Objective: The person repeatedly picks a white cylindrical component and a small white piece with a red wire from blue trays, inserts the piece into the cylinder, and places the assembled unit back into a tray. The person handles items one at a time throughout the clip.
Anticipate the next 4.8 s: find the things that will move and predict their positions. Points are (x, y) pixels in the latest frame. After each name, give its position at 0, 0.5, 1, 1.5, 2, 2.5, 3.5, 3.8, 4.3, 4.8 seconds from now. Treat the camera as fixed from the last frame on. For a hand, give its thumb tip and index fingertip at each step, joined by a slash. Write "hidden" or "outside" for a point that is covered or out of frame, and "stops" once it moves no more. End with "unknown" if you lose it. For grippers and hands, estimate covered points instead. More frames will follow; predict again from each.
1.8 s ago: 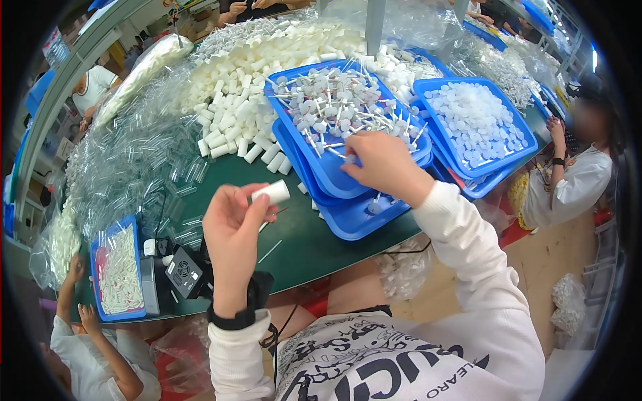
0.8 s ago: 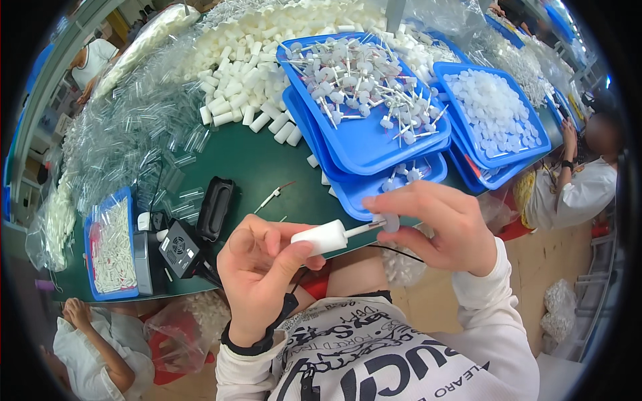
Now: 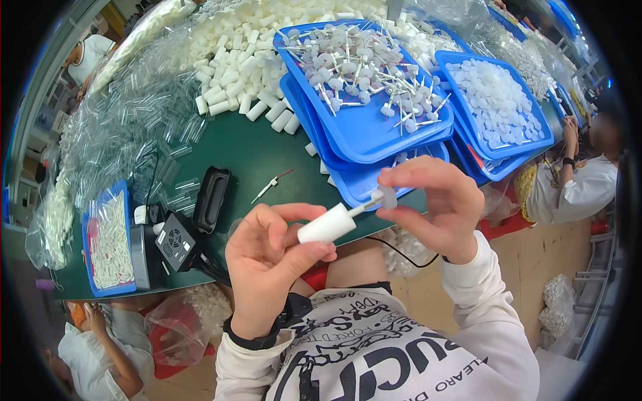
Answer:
white cylinder: (327, 226) (333, 219) (333, 225) (334, 223) (335, 229) (342, 216) (341, 236) (333, 244) (331, 262) (337, 268)
white cap with stem and red wire: (384, 198) (363, 214) (365, 219) (354, 208) (357, 220) (368, 209) (369, 227) (357, 236) (348, 255) (349, 264)
clear tube: hidden (259, 216) (264, 259) (282, 282) (282, 258) (285, 245) (315, 244) (316, 250) (328, 264) (336, 269)
left hand: (308, 232)/(282, 243) (314, 220)/(293, 234) (322, 233)/(288, 247) (333, 240)/(299, 255) (330, 241)/(300, 250) (315, 231)/(296, 235) (326, 252)/(306, 243) (329, 262)/(311, 245) (335, 275)/(320, 255) (337, 275)/(325, 255)
right hand: (384, 211)/(389, 181) (362, 235)/(362, 195) (359, 234)/(362, 201) (357, 233)/(361, 198) (361, 247)/(354, 192) (351, 229)/(349, 195) (357, 244)/(346, 224) (358, 247)/(348, 216) (354, 258)/(342, 238) (350, 274)/(340, 251)

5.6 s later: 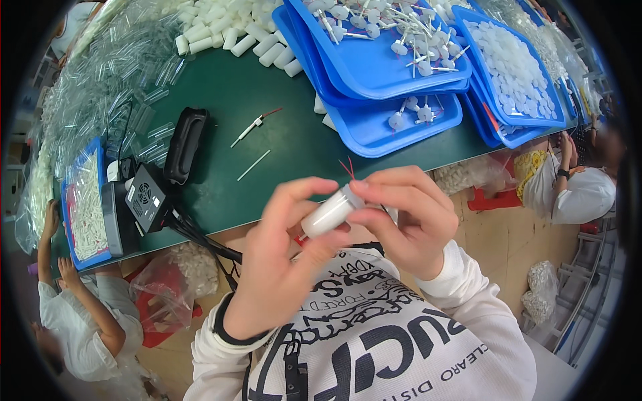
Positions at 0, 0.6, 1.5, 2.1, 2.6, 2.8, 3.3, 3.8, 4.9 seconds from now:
white cylinder: (326, 216) (329, 240) (346, 257) (304, 229) (336, 229) (312, 220) (335, 208) hidden hidden
white cap with stem and red wire: (352, 196) (358, 229) (367, 248) (329, 214) (352, 222) (349, 205) (368, 197) hidden hidden
clear tube: (325, 217) (329, 240) (345, 257) (303, 230) (335, 230) (308, 223) (331, 209) hidden hidden
left hand: (342, 230)/(333, 192) (337, 252)/(334, 207) (347, 270)/(341, 227) (319, 237)/(307, 190) (318, 235)/(326, 198) (313, 231)/(337, 200) (331, 227)/(297, 214) (219, 149)/(212, 124) (260, 57)/(244, 46)
right hand: (354, 219)/(357, 188) (347, 257)/(346, 215) (363, 272)/(361, 254) (362, 258)/(368, 198) (345, 261)/(351, 203) (366, 229)/(360, 158) (350, 218)/(360, 176) (409, 198)/(413, 187) (448, 68)/(439, 62)

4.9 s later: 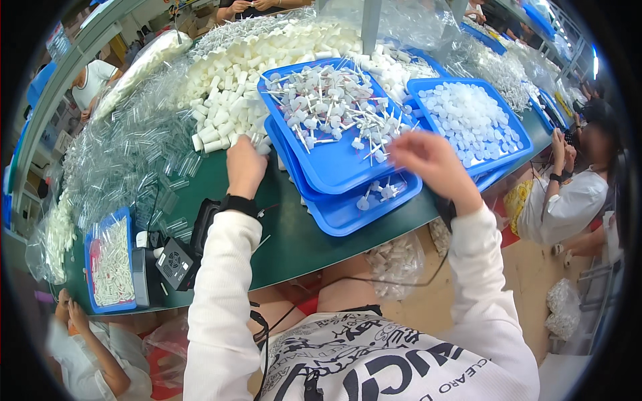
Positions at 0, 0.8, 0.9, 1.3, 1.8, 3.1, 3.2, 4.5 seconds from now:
white cylinder: hidden (267, 238) (269, 239) (266, 260) (277, 276) (300, 278) (300, 278) (319, 256)
white cap with stem and red wire: hidden (361, 150) (358, 150) (329, 244) (333, 249) (320, 268) (320, 268) (342, 248)
clear tube: hidden (235, 256) (231, 260) (226, 285) (237, 312) (246, 277) (245, 277) (291, 277)
left hand: (263, 157)/(251, 148) (270, 248)/(246, 253) (271, 250)/(244, 253) (269, 273)/(235, 274) (283, 286)/(245, 292) (299, 286)/(268, 283) (300, 286)/(269, 284) (309, 280)/(299, 261)
right hand: (395, 155)/(390, 150) (373, 147)/(363, 145) (369, 145)/(361, 142) (307, 260)/(309, 242) (310, 267)/(312, 241) (319, 282)/(317, 260) (318, 282)/(317, 261) (326, 262)/(321, 246)

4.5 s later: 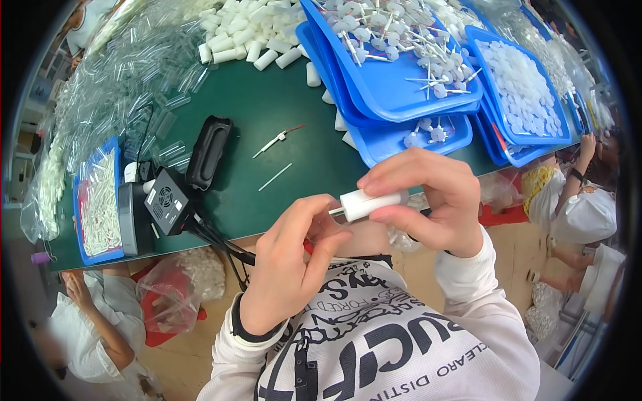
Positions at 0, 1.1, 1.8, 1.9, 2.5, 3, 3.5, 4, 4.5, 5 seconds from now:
white cylinder: (368, 204) (369, 217) (344, 236) (347, 239) (345, 240) (337, 255) (339, 243) (341, 250) (341, 244) (352, 247)
white cap with stem and red wire: (402, 195) (397, 208) (365, 225) (369, 230) (365, 226) (364, 246) (370, 230) (369, 233) (359, 231) (372, 225)
clear tube: (319, 227) (340, 226) (342, 237) (345, 240) (344, 241) (336, 255) (337, 244) (341, 251) (340, 245) (351, 248)
left hand: (341, 232)/(331, 205) (338, 238)/(336, 214) (346, 254)/(345, 208) (346, 255)/(349, 210) (345, 253)/(355, 221) (346, 265)/(350, 232) (358, 258)/(347, 216) (349, 263)/(350, 248) (343, 246)/(359, 247) (330, 226)/(376, 256)
right hand: (375, 213)/(374, 190) (379, 231)/(372, 208) (367, 238)/(362, 206) (374, 240)/(366, 216) (379, 255)/(371, 213) (362, 263)/(358, 238) (359, 255)/(357, 211) (357, 258)/(365, 223) (350, 271)/(352, 225) (365, 255)/(362, 210)

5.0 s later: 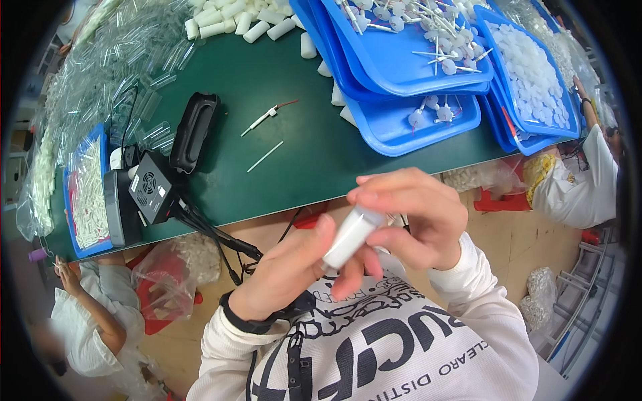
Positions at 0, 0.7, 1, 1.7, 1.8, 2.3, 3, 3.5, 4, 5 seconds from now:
white cylinder: (349, 239) (340, 241) (339, 237) (357, 219) (346, 226) (335, 205) hidden hidden hidden hidden
white cap with stem and red wire: (372, 214) (370, 229) (365, 225) (373, 210) (381, 208) (366, 190) hidden hidden hidden hidden
clear tube: (348, 240) (339, 242) (338, 238) (356, 220) (344, 227) (333, 206) hidden hidden hidden hidden
left hand: (325, 215)/(375, 247) (352, 252)/(353, 211) (350, 245)/(349, 205) (340, 225)/(340, 188) (344, 238)/(311, 184) (335, 224)/(300, 214) (179, 149)/(175, 123) (155, 96)/(143, 95) (273, 8)/outside (202, 33)/(165, 40)
right hand: (364, 248)/(361, 198) (367, 245)/(365, 215) (364, 246)/(362, 209) (364, 229)/(368, 169) (376, 223)/(384, 146) (367, 225)/(377, 167) (427, 192)/(432, 180) (404, 184)/(410, 172) (409, 205)/(407, 196) (468, 41)/(470, 40)

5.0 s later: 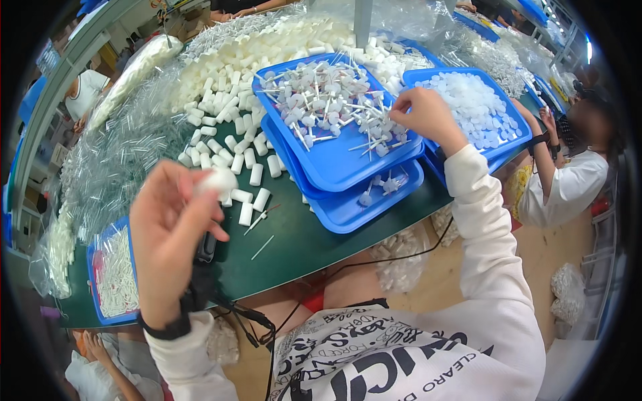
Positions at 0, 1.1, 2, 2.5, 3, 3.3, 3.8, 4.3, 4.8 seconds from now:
white cylinder: (215, 184) (303, 277) (321, 267) (341, 256) (339, 270) (326, 268) (322, 276) (314, 276) (288, 260)
white cap with stem and red wire: hidden (339, 258) (344, 264) (363, 249) (361, 262) (345, 258) (340, 269) (331, 268) (297, 253)
clear tube: (173, 209) (257, 298) (282, 286) (318, 268) (329, 277) (321, 271) (320, 276) (313, 277) (287, 260)
left hand: (213, 192)/(196, 194) (306, 287)/(273, 299) (322, 275)/(295, 282) (328, 275)/(317, 259) (336, 284)/(328, 265) (321, 281)/(313, 247) (322, 282)/(317, 262) (314, 286)/(315, 271) (279, 264)/(295, 258)
right hand: (395, 113)/(399, 111) (356, 257)/(336, 252) (338, 272)/(330, 250) (354, 260)/(351, 248) (356, 273)/(344, 260) (352, 269)/(344, 251) (343, 279)/(336, 260) (344, 267)/(339, 235) (351, 330)/(339, 316)

